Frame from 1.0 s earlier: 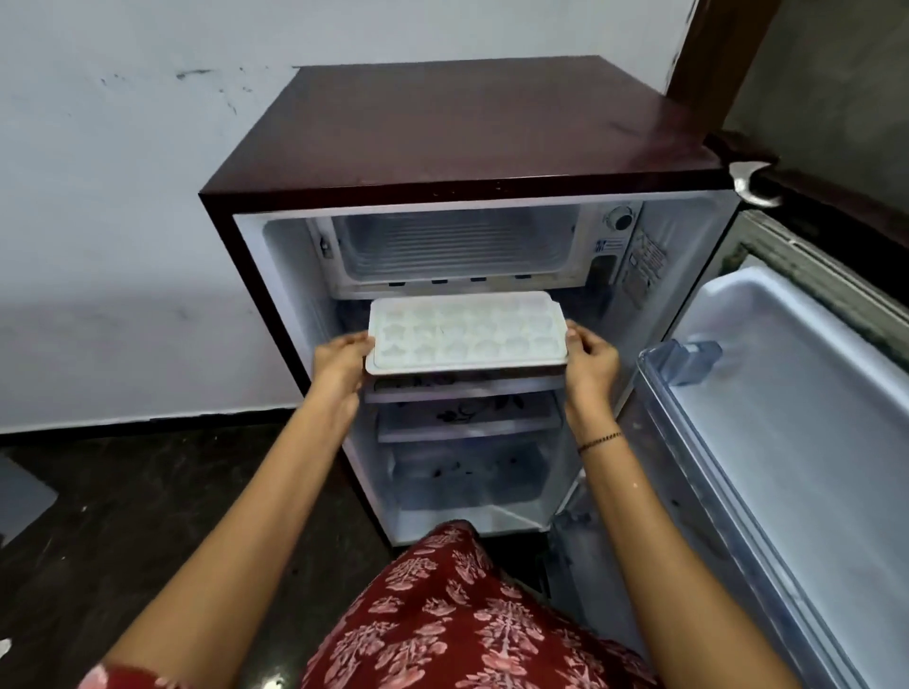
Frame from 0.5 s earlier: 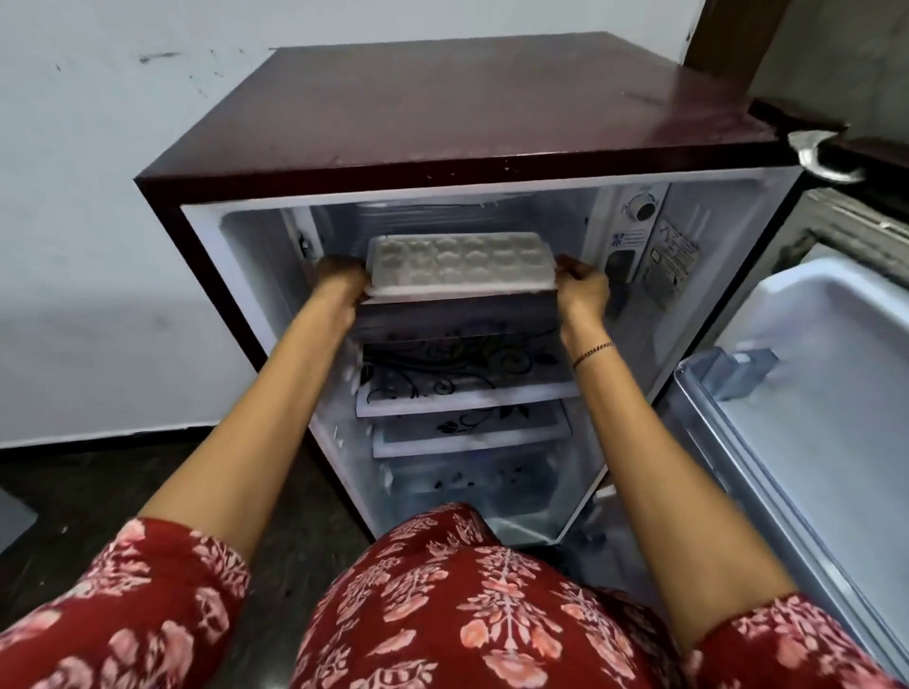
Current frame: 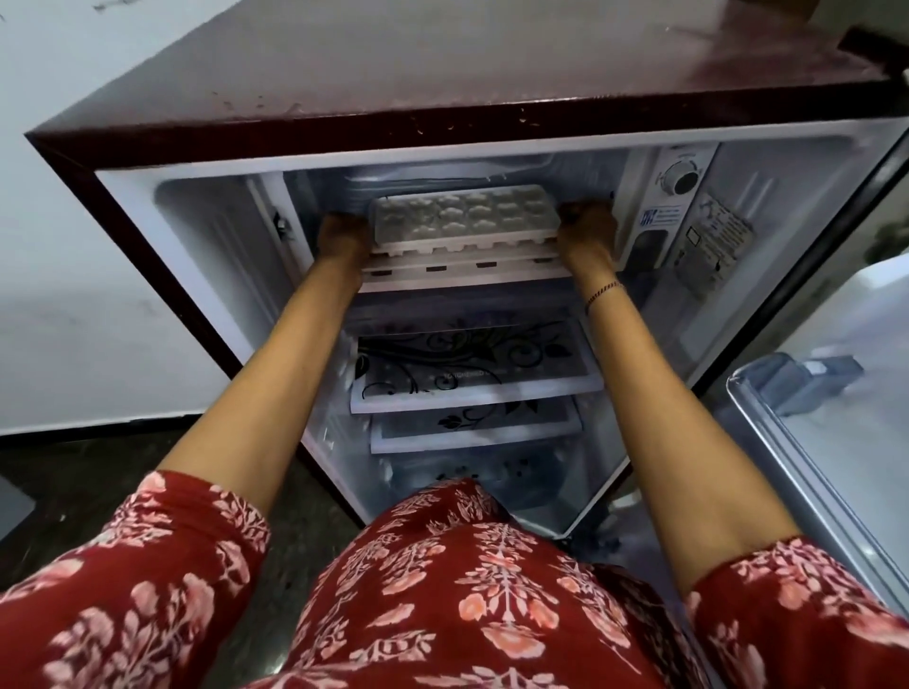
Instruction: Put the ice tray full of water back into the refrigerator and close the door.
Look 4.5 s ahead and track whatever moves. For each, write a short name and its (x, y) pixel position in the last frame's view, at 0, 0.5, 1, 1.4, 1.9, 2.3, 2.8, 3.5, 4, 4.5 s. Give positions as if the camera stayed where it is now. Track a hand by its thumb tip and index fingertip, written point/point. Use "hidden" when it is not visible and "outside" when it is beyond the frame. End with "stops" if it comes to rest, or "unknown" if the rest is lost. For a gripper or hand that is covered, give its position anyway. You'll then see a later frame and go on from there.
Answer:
white ice cube tray: (464, 219) (457, 199) stops
maroon refrigerator door: (852, 462) (852, 462) (852, 462) (852, 462) (852, 462) (852, 462) (852, 462) (748, 499) (633, 511) (584, 425)
left hand: (363, 217)/(364, 207) (360, 194)/(357, 195) (414, 239)/(391, 209) (429, 323)/(399, 283) (478, 592)/(433, 501) outside unknown
right hand: (579, 222)/(563, 240) (564, 194)/(553, 178) (486, 239)/(486, 207) (486, 321)/(488, 281) (552, 587)/(546, 493) outside unknown

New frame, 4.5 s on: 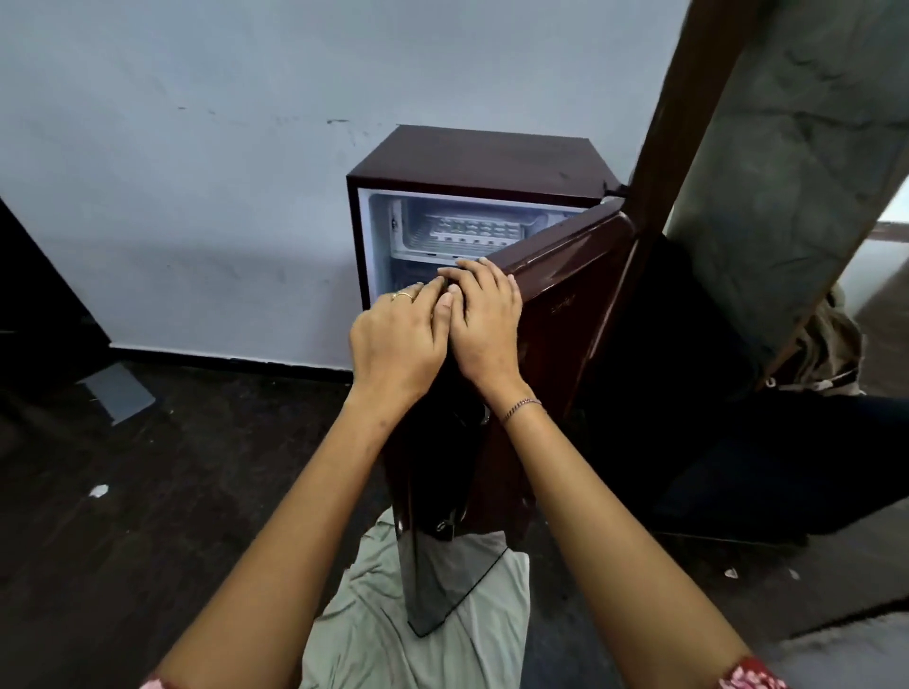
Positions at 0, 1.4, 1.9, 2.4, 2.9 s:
maroon refrigerator door: (528, 369) (519, 353) (527, 352) (538, 356) (538, 350)
left hand: (444, 292)/(443, 278) (361, 319)/(364, 308) (358, 297)/(361, 283) (359, 281)/(364, 276) (359, 284)/(363, 270)
right hand: (457, 287)/(443, 275) (358, 369)/(362, 360) (355, 340)/(363, 338) (358, 326)/(367, 321) (357, 325)/(371, 321)

